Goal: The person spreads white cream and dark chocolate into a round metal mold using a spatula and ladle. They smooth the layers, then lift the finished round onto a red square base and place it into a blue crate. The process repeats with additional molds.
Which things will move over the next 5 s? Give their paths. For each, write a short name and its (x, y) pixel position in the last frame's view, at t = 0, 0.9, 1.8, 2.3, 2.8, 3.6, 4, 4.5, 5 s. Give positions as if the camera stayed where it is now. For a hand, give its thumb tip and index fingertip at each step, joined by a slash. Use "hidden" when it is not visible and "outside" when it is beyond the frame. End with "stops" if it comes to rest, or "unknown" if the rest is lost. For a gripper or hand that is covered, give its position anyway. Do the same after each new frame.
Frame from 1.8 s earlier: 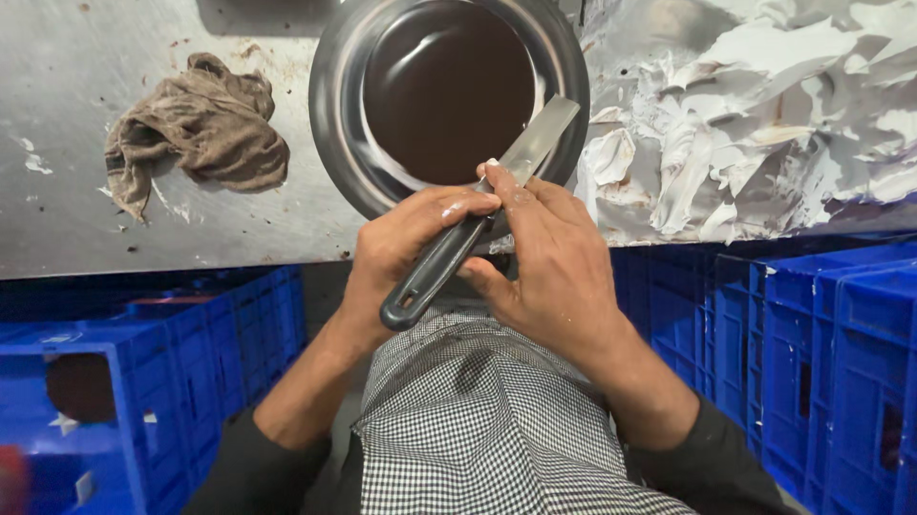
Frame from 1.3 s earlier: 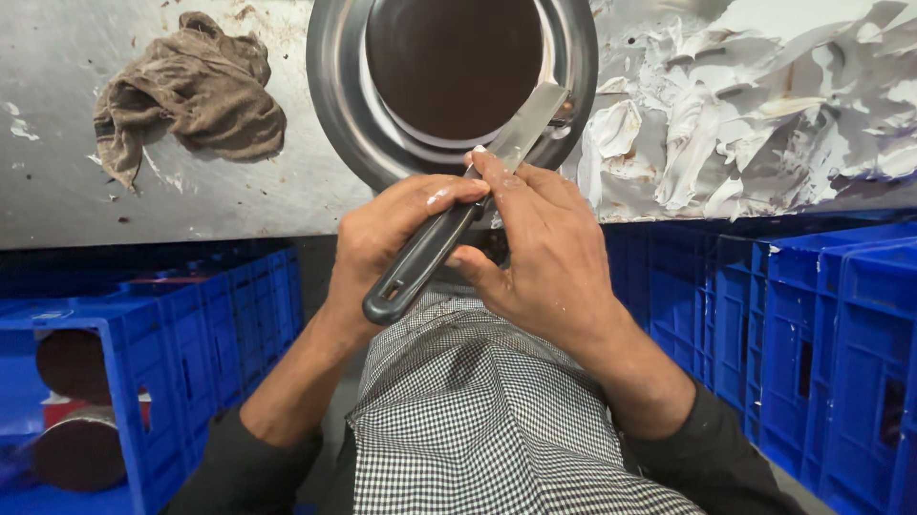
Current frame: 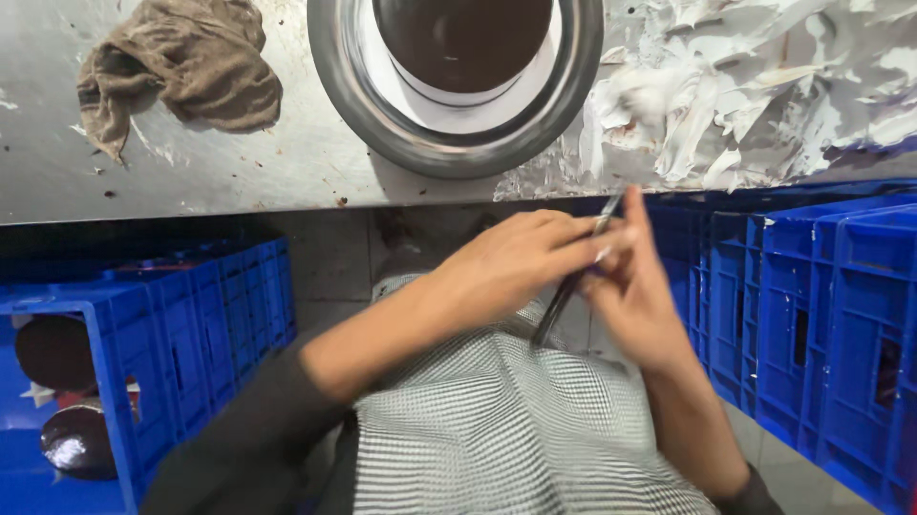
metal icing spatula with black handle: (580, 265) (565, 182) (602, 234) (774, 165) (728, 95) outside outside (598, 265) (568, 304)
round metal cake turntable: (456, 43) (456, 43) (452, 34) (458, 33) (476, 47) (470, 69) (464, 31) (457, 21) (457, 21)
left hand: (554, 284)/(607, 236) (391, 260)/(403, 240) (426, 208)/(434, 182) (431, 157)/(436, 143) (531, 142)/(531, 136) (469, 138)/(428, 100) (328, 44)/(344, 22) outside outside
right hand: (582, 256)/(634, 174) (547, 174)/(617, 149) (598, 258)/(591, 255) (759, 235)/(745, 217) unknown

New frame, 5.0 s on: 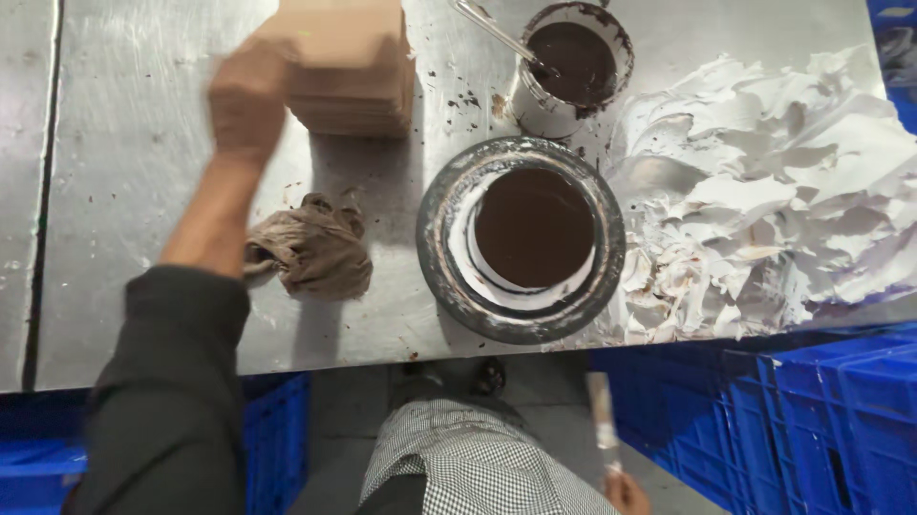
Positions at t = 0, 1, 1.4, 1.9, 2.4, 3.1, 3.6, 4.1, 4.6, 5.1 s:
metal icing spatula with black handle: (608, 446) (575, 276) (294, 302) (271, 356) (422, 285) (665, 287) (595, 312) (850, 340) (766, 401) (712, 463)
round white cake with smooth chocolate top: (532, 230) (490, 224) (143, 278) outside outside hidden hidden hidden hidden hidden
red square cake board with brown underside: (337, 31) (395, 306) (187, 311) (24, 305) outside hidden hidden hidden hidden hidden
left hand: (282, 46)/(293, 40) (431, 349)/(428, 325) (251, 331)/(236, 304) (67, 374)/(45, 315) (7, 244)/(14, 208) (458, 159)/(459, 170) (511, 398)/(510, 376) (418, 423)/(412, 416) (417, 387)/(420, 379) (513, 373)/(508, 365)
right hand: (614, 434)/(604, 445) (571, 291)/(561, 257) (311, 310)/(287, 272) (275, 344)/(270, 336) (429, 322)/(427, 285) (687, 339)/(671, 293) (659, 367)/(614, 319) (793, 397)/(851, 379) (740, 425)/(753, 414) (709, 512)/(726, 476)

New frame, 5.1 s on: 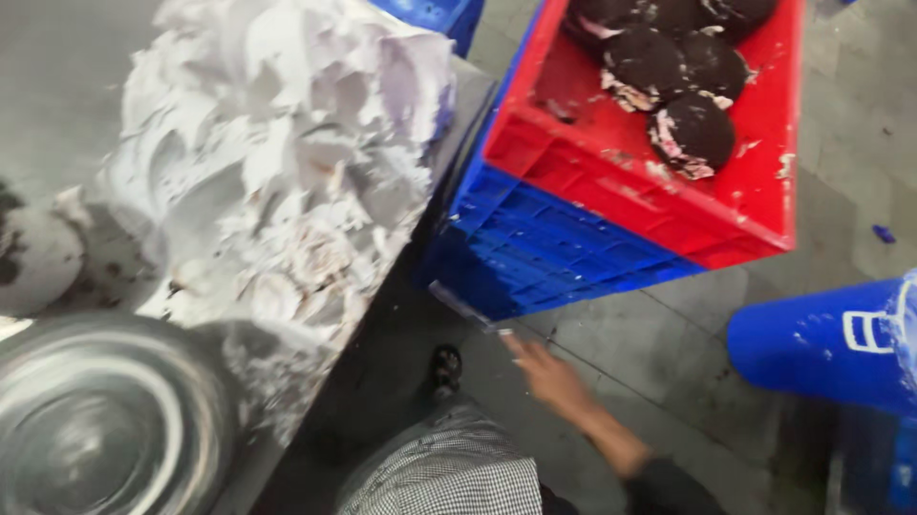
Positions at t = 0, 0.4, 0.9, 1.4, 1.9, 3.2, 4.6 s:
metal icing spatula with black handle: (494, 329) (830, 299) (781, 275) (734, 205) (782, 180) (249, 382) (346, 243)
round metal cake turntable: (93, 443) (93, 443) hidden hidden hidden (109, 419) (86, 435)
round dark layered sponge cake: (692, 136) (692, 136) (692, 136) (698, 126) (739, 106) (60, 422) (46, 456)
left hand: (331, 450)/(331, 441) (373, 394)/(369, 378) (474, 317)/(481, 302) (465, 317)/(475, 303) (468, 334)/(475, 315) (154, 460)/outside (144, 492)/outside
right hand: (525, 359)/(507, 327) (817, 316)/(851, 272) (792, 302)/(777, 276) (715, 212)/(764, 139) (770, 192)/(780, 114) (276, 396)/(231, 363) (411, 302)/(411, 294)

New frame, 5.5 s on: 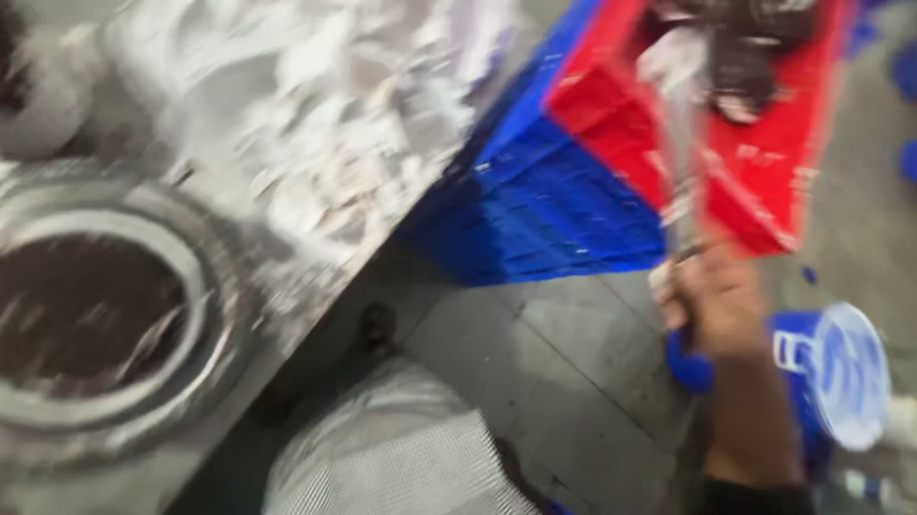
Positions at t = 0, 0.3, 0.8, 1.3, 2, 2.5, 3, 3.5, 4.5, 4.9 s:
metal icing spatula with black handle: (681, 200) (772, 241) (603, 198) (195, 201) (232, 206) (305, 263) (264, 294) (375, 284) (396, 192) (257, 259)
round metal cake turntable: (93, 315) (93, 315) (93, 315) (119, 293) (129, 292) (136, 287) (138, 281) (129, 293) (134, 286) (146, 284)
right hand: (676, 263)/(664, 247) (805, 272)/(826, 247) (595, 260)/(596, 220) (272, 250)/(210, 211) (299, 254)/(249, 225) (336, 306)/(301, 271) (347, 303)/(300, 276) (414, 286)/(401, 255) (443, 219)/(404, 194) (340, 267)/(283, 250)

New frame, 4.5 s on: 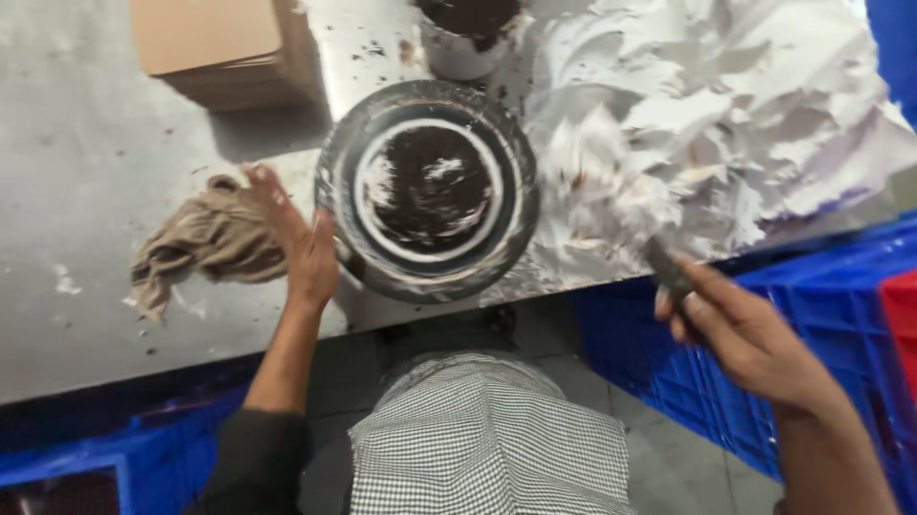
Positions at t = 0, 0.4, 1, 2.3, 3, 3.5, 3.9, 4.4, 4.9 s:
metal icing spatula with black handle: (659, 260) (520, 233) (658, 221) (719, 174) (660, 270) (538, 211) (529, 197) (525, 184) (514, 190)
round metal cake turntable: (426, 192) (430, 195) (402, 198) (423, 201) (414, 196) (439, 192) (441, 192) (436, 195) (444, 193)
left hand: (327, 213)/(268, 172) (367, 244)/(317, 196) (347, 242)/(302, 191) (360, 283)/(368, 271) (328, 263)/(352, 250) (336, 234)/(350, 225) (338, 229)/(351, 223) (393, 293)/(405, 289) (412, 296)/(430, 305)
right hand: (683, 310)/(663, 266) (566, 281)/(545, 240) (657, 217)/(653, 191) (709, 219)/(718, 170) (668, 274)/(651, 246) (593, 255)/(545, 218) (544, 252)/(513, 205) (557, 245)/(514, 201) (573, 259)/(527, 217)

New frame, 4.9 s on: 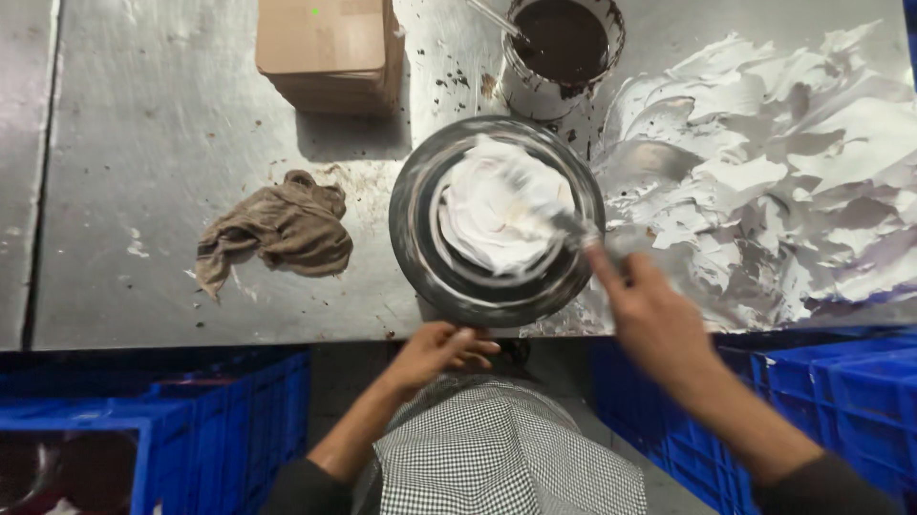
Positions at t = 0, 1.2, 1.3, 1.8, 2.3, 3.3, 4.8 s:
metal icing spatula with black handle: (576, 232) (524, 306) (475, 320) (747, 242) (707, 308) (524, 230) (564, 207)
round metal cake turntable: (497, 222) (477, 228) (475, 221) (461, 221) (459, 216) (530, 205) (520, 201)
left hand: (454, 317)/(467, 328) (465, 387)/(479, 375) (460, 387)/(473, 377) (451, 378)/(462, 360) (503, 323)/(509, 308) (460, 285)/(461, 271) (449, 275)/(444, 258)
right hand: (624, 309)/(585, 260) (533, 383)/(525, 325) (525, 389)/(507, 337) (750, 287)/(754, 242) (718, 328)/(713, 297) (546, 250)/(503, 227) (577, 234)/(533, 224)

